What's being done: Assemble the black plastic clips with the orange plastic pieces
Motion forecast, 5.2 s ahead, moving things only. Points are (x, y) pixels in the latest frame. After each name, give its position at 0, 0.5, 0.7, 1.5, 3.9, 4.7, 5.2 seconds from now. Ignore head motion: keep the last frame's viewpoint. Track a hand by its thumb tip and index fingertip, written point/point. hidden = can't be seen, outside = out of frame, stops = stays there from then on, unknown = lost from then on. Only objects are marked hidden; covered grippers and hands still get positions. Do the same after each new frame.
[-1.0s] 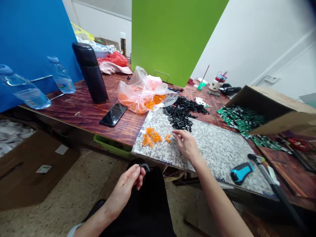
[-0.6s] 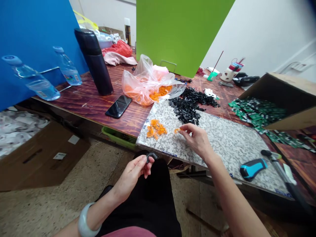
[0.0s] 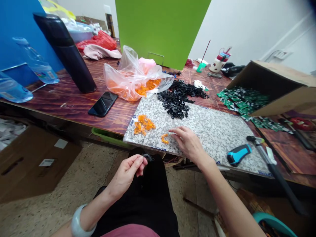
orange plastic piece: (164, 139) (164, 143) (153, 157) (151, 158) hidden hidden hidden
left hand: (144, 157)/(147, 165) (143, 156)/(150, 163) (145, 160)/(151, 164) (149, 163)/(153, 168) (149, 175)/(153, 172) (151, 180)/(150, 174) (155, 177)/(151, 171)
right hand: (172, 135)/(168, 133) (168, 143)/(167, 143) (161, 157)/(158, 156) (159, 161)/(153, 159) unknown

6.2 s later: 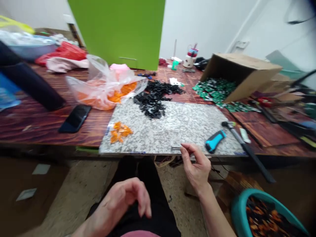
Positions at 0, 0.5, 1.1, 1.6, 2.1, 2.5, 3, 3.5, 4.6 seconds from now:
black plastic clip: hidden hidden hidden (162, 113) (146, 123) (138, 153) (133, 161) (128, 159) (132, 158)
right hand: (184, 150)/(182, 147) (166, 181)/(166, 177) (164, 123)/(164, 122) (163, 112)/(162, 113) (153, 127)/(150, 127) (144, 157)/(142, 155) (173, 116)/(171, 117) (175, 118)/(175, 120) (133, 167)/(130, 171)

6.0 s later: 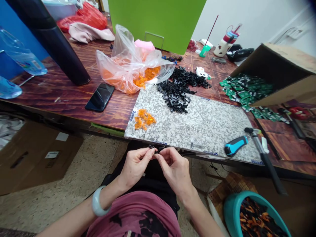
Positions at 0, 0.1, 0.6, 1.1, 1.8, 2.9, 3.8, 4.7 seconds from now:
black plastic clip: (154, 149) (154, 150) (153, 161) (155, 157) (153, 154) (158, 150) (156, 151) (155, 154)
left hand: (154, 152)/(158, 156) (154, 153)/(157, 159) (154, 163)/(151, 176) (151, 156)/(155, 157) (152, 155)/(156, 159) (153, 153)/(158, 157) (152, 154)/(157, 159) (151, 154)/(155, 159)
right hand: (158, 155)/(159, 157) (157, 156)/(159, 157) (153, 166)/(159, 161) (154, 164)/(158, 157) (155, 158)/(153, 150) (156, 161)/(152, 166) (154, 161)/(154, 171) (155, 160)/(158, 169)

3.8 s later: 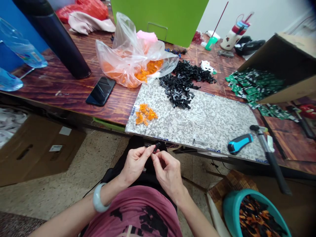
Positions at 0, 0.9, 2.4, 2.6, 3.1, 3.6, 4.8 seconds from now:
black plastic clip: (157, 147) (156, 150) (156, 160) (155, 160) (153, 157) (151, 154) (154, 150)
left hand: (153, 149)/(157, 154) (152, 149)/(156, 155) (155, 157)/(155, 167) (154, 156)/(153, 168) (152, 157)/(153, 166) (152, 152)/(156, 157) (153, 151)/(155, 158)
right hand: (155, 157)/(155, 166) (156, 156)/(158, 164) (159, 164)/(161, 159) (156, 166)/(157, 157) (153, 162)/(155, 153) (155, 158)/(152, 151) (156, 155)/(155, 157)

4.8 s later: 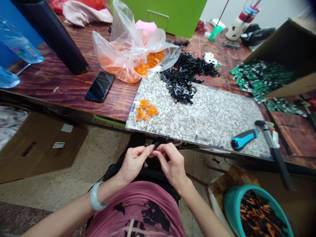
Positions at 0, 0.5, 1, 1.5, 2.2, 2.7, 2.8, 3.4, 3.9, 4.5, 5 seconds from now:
black plastic clip: (156, 147) (155, 149) (154, 150) (153, 152) (151, 159) (155, 156) (155, 156) (150, 151) (154, 148) (151, 152) (153, 152)
left hand: (154, 148)/(157, 155) (154, 149)/(156, 157) (154, 151)/(153, 162) (152, 153)/(155, 160) (155, 163)/(153, 173) (153, 154)/(153, 163) (153, 154)/(153, 163) (147, 148)/(154, 153) (151, 152)/(156, 153) (152, 156)/(153, 167) (153, 154)/(152, 164)
right hand: (158, 152)/(156, 154) (157, 154)/(156, 159) (155, 156)/(156, 161) (156, 156)/(155, 161) (155, 163)/(159, 161) (155, 164)/(159, 154) (155, 162)/(158, 153) (155, 155)/(155, 156) (158, 151)/(158, 149) (154, 151)/(153, 154) (155, 148)/(152, 156)

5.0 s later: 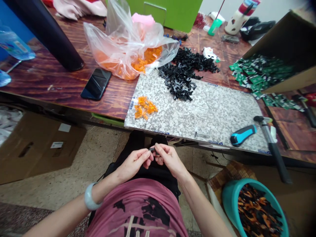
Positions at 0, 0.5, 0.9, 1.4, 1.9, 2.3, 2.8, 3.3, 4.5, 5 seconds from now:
black plastic clip: (153, 149) (151, 151) (146, 145) (139, 136) (141, 135) (143, 135) (146, 135) (148, 137) (150, 146) (151, 149)
orange plastic piece: hidden hidden hidden (152, 108) (165, 110) (163, 121) (155, 133) (151, 138) (149, 149) (150, 152)
left hand: (152, 152)/(152, 162) (150, 150)/(150, 162) (145, 147)/(145, 160) (135, 136)/(141, 143) (136, 135)/(144, 140) (139, 135)/(144, 142) (141, 134)/(148, 144) (148, 141)/(152, 150) (148, 151)/(149, 161) (148, 154)/(149, 164)
right hand: (154, 146)/(152, 153) (152, 148)/(152, 156) (148, 144)/(147, 149) (155, 110)/(154, 111) (167, 115)/(168, 115) (168, 118)/(166, 119) (163, 131)/(162, 131) (158, 140)/(155, 139) (152, 149)/(150, 148) (153, 152)/(151, 153)

